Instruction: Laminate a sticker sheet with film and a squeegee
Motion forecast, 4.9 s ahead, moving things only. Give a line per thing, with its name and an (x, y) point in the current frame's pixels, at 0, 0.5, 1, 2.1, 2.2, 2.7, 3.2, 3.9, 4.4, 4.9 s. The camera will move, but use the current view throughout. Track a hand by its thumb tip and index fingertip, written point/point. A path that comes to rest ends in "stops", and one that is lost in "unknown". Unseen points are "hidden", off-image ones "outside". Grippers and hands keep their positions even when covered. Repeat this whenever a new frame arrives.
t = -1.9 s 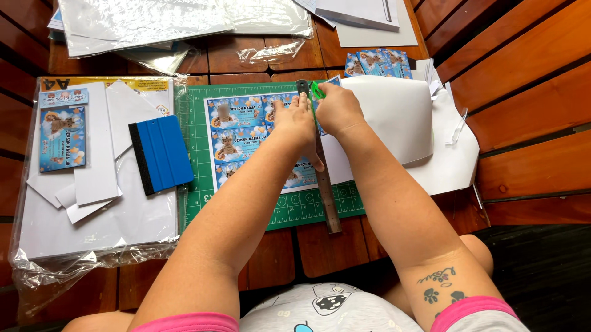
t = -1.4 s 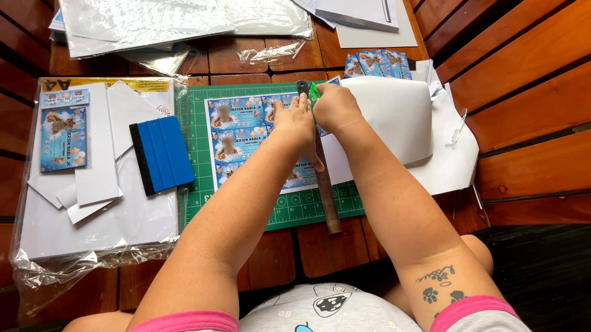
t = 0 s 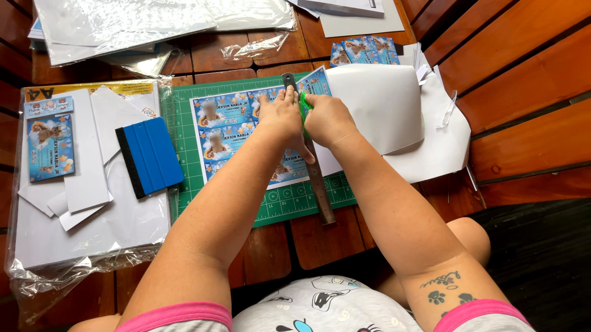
green utility knife: (304, 104) (310, 132) (319, 159) (339, 189) (342, 167) (302, 83) (303, 81) (412, 96) (302, 83) (301, 84)
left hand: (319, 165)/(296, 96) (315, 163)/(296, 94) (319, 162)/(297, 95) (320, 163)/(296, 95) (321, 166)/(296, 97) (311, 133)/(298, 92) (316, 164)/(296, 95) stops
right hand: (314, 111)/(304, 99) (322, 139)/(313, 123) (331, 171)/(323, 153) (353, 204)/(339, 185) (355, 186)/(338, 163) (307, 93)/(303, 79) (316, 86)/(306, 76) (415, 109)/(421, 86) (311, 91)/(306, 78) (313, 89)/(305, 78)

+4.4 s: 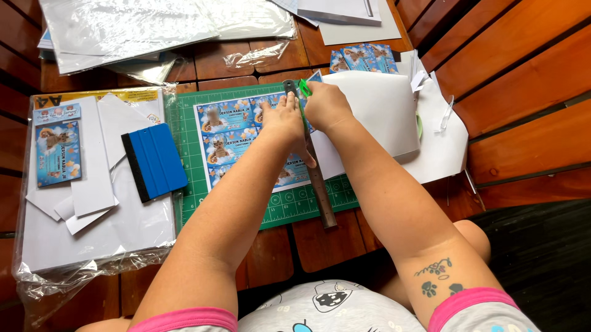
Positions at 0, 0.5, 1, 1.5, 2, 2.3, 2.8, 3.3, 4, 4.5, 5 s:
green utility knife: (304, 89) (303, 91) (302, 95) (304, 100) (305, 113) (309, 132) (322, 163) (329, 184) (335, 115) (301, 88) (302, 94)
left hand: (320, 169)/(298, 102) (321, 169)/(297, 101) (321, 170)/(298, 101) (320, 170)/(297, 100) (322, 169)/(298, 100) (319, 168)/(298, 99) (322, 167)/(299, 100) (324, 166)/(299, 101) (324, 168)/(299, 100) (313, 141)/(302, 97) (302, 134)/(301, 97)
right hand: (312, 97)/(307, 85) (314, 95)/(307, 85) (312, 99)/(304, 90) (314, 105)/(304, 95) (318, 117)/(307, 106) (322, 134)/(313, 123) (335, 172)/(325, 157) (344, 196)/(337, 182) (345, 128)/(332, 107) (309, 95)/(304, 83) (312, 99)/(305, 89)

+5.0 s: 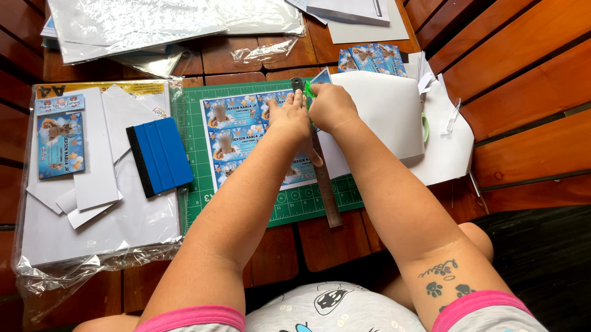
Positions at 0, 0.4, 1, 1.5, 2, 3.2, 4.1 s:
green utility knife: (308, 93) (310, 101) (315, 127) (326, 159) (335, 186) (307, 87) (309, 95)
left hand: (309, 134)/(309, 96) (323, 162)/(305, 98) (321, 156)/(306, 97) (327, 165)/(306, 98) (329, 166)/(305, 97) (313, 134)/(310, 96) (325, 166)/(304, 98)
right hand: (319, 98)/(312, 87) (320, 105)/(312, 94) (326, 129)/(317, 118) (340, 170)/(331, 154) (350, 199)/(341, 183) (312, 97)/(310, 85) (319, 98)/(311, 89)

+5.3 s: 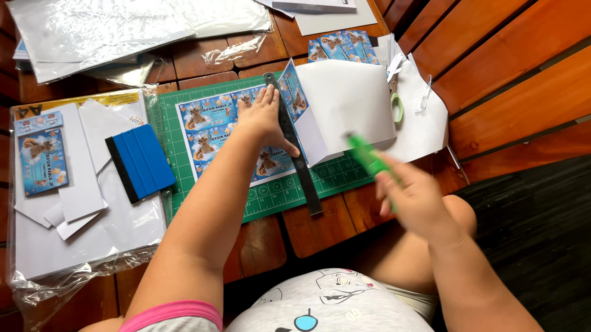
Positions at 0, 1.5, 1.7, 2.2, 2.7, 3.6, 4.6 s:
green utility knife: (371, 161) (419, 134) (423, 133) (427, 144) stops
metal ruler: (295, 148) (270, 159) (270, 159) (270, 151) (261, 150) (233, 148) (233, 148)
blue six-card sticker sheet: (231, 138) (242, 140) (242, 139) (240, 137) (75, 129) (112, 153) (101, 154)
left hand: (302, 158)/(276, 93) (211, 126)/(174, 97) (215, 129)/(174, 93) (190, 101)/(174, 92) outside (55, 139)/(40, 148) (285, 133)/(285, 112)
right hand: (383, 173)/(378, 159) (419, 145)/(434, 133) (424, 140)/(437, 129) (288, 214)/(291, 184) (295, 201)/(286, 184) (362, 164)/(361, 161) (373, 82)/(382, 74)

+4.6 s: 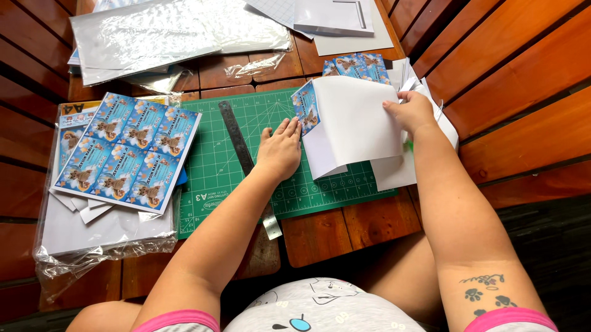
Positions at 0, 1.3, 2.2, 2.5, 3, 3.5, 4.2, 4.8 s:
single-card sticker strip with white backing paper: (351, 123) (366, 117) (363, 124) (360, 120) (364, 122) (362, 120) (366, 112) (366, 111)
left hand: (297, 145)/(299, 125) (303, 127)/(300, 109) (302, 120)/(300, 113) (302, 120)/(303, 125) (300, 127)/(310, 126) (297, 132)/(319, 125) (295, 127)/(310, 127) (303, 149)/(307, 123)
right hand: (388, 102)/(398, 95) (408, 92)/(417, 73) (406, 105)/(413, 89) (346, 168)/(342, 145) (325, 176)/(316, 158) (323, 172)/(315, 165) (307, 137)/(307, 136) (331, 140)/(322, 129)

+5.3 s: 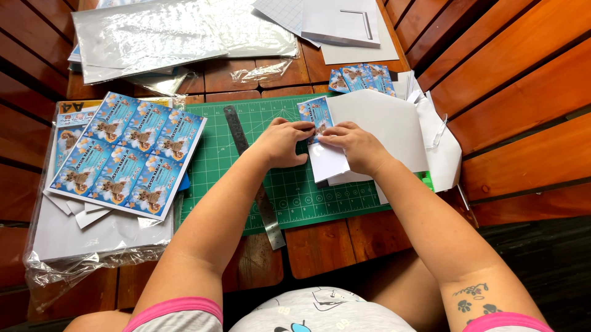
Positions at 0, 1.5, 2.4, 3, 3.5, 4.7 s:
single-card sticker strip with white backing paper: (371, 126) (375, 130) (368, 138) (364, 131) (366, 133) (369, 137)
left hand: (306, 156)/(315, 133) (317, 160)/(319, 138) (312, 138)/(310, 138) (314, 139)/(310, 129) (314, 137)/(308, 127) (314, 153)/(324, 140)
right hand: (344, 149)/(321, 140) (324, 139)/(319, 137) (371, 188)/(366, 183) (329, 158)/(340, 159) (326, 167)/(335, 171) (337, 192)/(338, 175)

